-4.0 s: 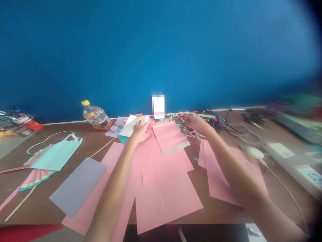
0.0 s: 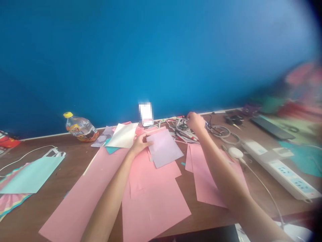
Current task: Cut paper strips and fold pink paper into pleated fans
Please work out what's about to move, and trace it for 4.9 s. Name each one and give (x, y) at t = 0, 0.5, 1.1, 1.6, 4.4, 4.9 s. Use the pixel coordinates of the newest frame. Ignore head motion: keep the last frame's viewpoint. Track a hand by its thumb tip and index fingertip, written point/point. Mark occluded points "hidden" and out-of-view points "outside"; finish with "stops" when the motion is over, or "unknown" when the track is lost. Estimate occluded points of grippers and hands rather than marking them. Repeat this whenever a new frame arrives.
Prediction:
lavender paper sheet: (165, 148) (157, 140) (157, 146) (153, 143) (137, 128) (146, 133)
black-handled scissors: (180, 132) (180, 132) (180, 132) (174, 129) hidden (155, 125)
left hand: (153, 142)/(152, 137) (145, 134)/(146, 131) (152, 140)/(150, 135) (148, 136)/(148, 136) (135, 131)/(132, 128) (142, 133)/(140, 130)
right hand: (190, 122)/(187, 119) (182, 127)/(179, 124) (180, 130)/(179, 126) (182, 128)/(179, 125) unknown

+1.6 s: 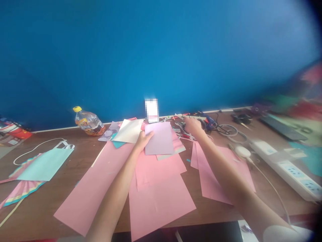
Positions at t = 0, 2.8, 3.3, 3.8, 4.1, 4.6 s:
lavender paper sheet: (159, 138) (144, 123) (153, 129) (160, 137) (166, 142) (166, 142)
black-handled scissors: (182, 126) hidden (165, 120) (168, 124) (170, 128) (171, 127)
left hand: (154, 132)/(154, 132) (141, 126)/(138, 124) (148, 129)/(146, 126) (151, 131)/(148, 123) (149, 131)/(150, 128) (150, 134)/(152, 131)

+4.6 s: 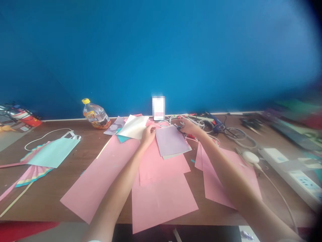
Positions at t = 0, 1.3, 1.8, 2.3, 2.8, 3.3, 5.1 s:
lavender paper sheet: (171, 141) (171, 141) (169, 128) (161, 132) (160, 142) (163, 123) (157, 119)
black-handled scissors: (179, 126) hidden (181, 113) (181, 111) (171, 119) (180, 110) (179, 135)
left hand: (155, 132)/(158, 128) (152, 130)/(156, 129) (151, 123)/(150, 119) (154, 122)/(154, 123) (160, 126)/(158, 128) (150, 122)/(154, 121) (152, 124)/(149, 122)

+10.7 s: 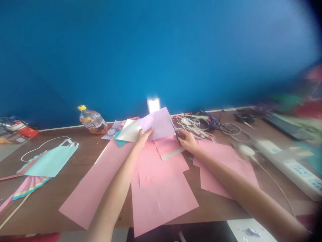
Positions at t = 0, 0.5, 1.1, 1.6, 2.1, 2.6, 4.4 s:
black-handled scissors: (176, 132) (176, 131) (177, 131) (178, 130) (178, 130) (178, 130) (183, 130)

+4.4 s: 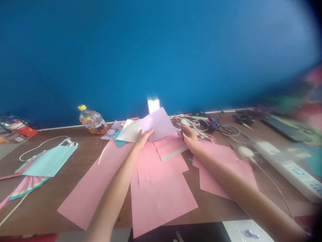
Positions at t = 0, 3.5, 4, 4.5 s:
black-handled scissors: (182, 131) (175, 133) stops
right hand: (179, 132)/(178, 128) (175, 137)/(173, 135) stops

